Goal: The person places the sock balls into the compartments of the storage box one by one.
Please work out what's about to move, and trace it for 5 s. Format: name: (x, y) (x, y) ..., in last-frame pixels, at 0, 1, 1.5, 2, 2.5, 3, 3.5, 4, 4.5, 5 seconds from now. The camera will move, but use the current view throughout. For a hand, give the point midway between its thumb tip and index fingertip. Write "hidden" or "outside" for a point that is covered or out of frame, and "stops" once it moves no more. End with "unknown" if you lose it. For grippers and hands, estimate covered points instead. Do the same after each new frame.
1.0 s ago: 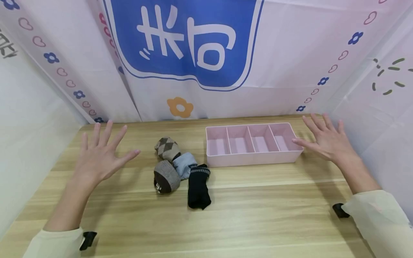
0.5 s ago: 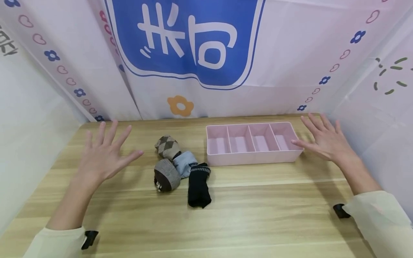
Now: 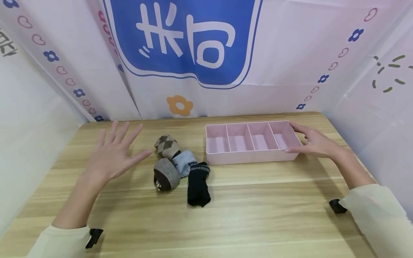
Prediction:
gray and brown sock ball: (166, 175) (166, 175) (167, 174) (167, 174) (167, 175) (166, 174) (166, 172) (172, 166) (181, 159) (190, 156)
left hand: (140, 138) (160, 155) (165, 168) (164, 172) (164, 174) (162, 172) (162, 169) (168, 164) (176, 159) (185, 155)

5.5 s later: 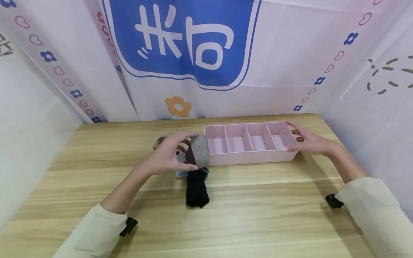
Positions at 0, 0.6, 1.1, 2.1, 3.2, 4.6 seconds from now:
gray and brown sock ball: (198, 151) (203, 150) (215, 145) (249, 134) (266, 128) (276, 127)
left hand: (193, 151) (198, 148) (209, 144) (243, 134) (259, 128) (270, 127)

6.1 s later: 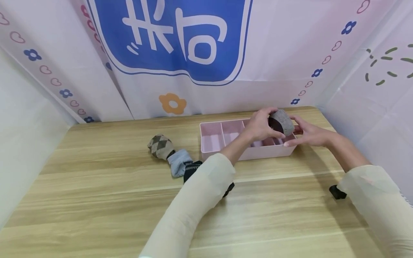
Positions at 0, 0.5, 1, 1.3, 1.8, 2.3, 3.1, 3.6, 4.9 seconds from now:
gray and brown sock ball: (281, 123) (282, 130) (282, 132) (281, 134) (281, 133) (278, 135) stops
left hand: (275, 122) (276, 127) (275, 132) (275, 134) (275, 134) (261, 128) (210, 130) (187, 140) (174, 159)

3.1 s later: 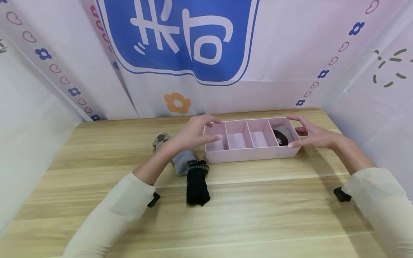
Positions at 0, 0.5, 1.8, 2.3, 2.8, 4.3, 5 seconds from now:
light blue sock ball: (184, 162) (184, 162) (185, 161) (184, 161) (183, 160) (189, 149) (205, 141)
left hand: (215, 130) (191, 140) (178, 158) (177, 155) (177, 154) (181, 144) (195, 137)

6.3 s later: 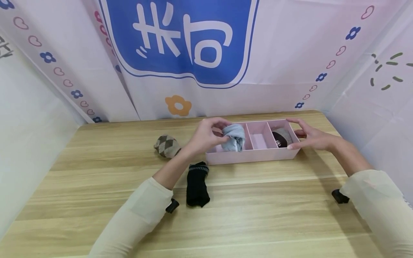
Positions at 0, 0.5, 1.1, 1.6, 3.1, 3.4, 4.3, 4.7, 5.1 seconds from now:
light blue sock ball: (234, 138) (243, 136) (252, 134) (257, 131) (261, 141) stops
left hand: (225, 132) (235, 131) (244, 128) (250, 125) (256, 137) (256, 138) (250, 137) (236, 133) (219, 143)

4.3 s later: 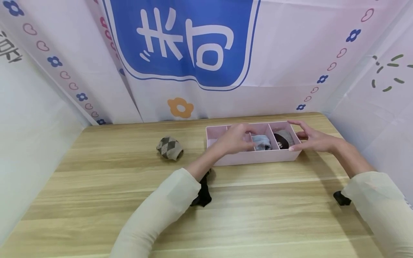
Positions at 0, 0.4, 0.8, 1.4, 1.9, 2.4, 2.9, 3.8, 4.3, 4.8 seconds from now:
black rolled sock: (204, 191) (204, 191) (204, 191) (204, 191) (204, 191) (204, 191) (199, 183) (197, 184) stops
left hand: (251, 139) (238, 135) (221, 144) (205, 158) (200, 168) (198, 178) (196, 181) (194, 180) stops

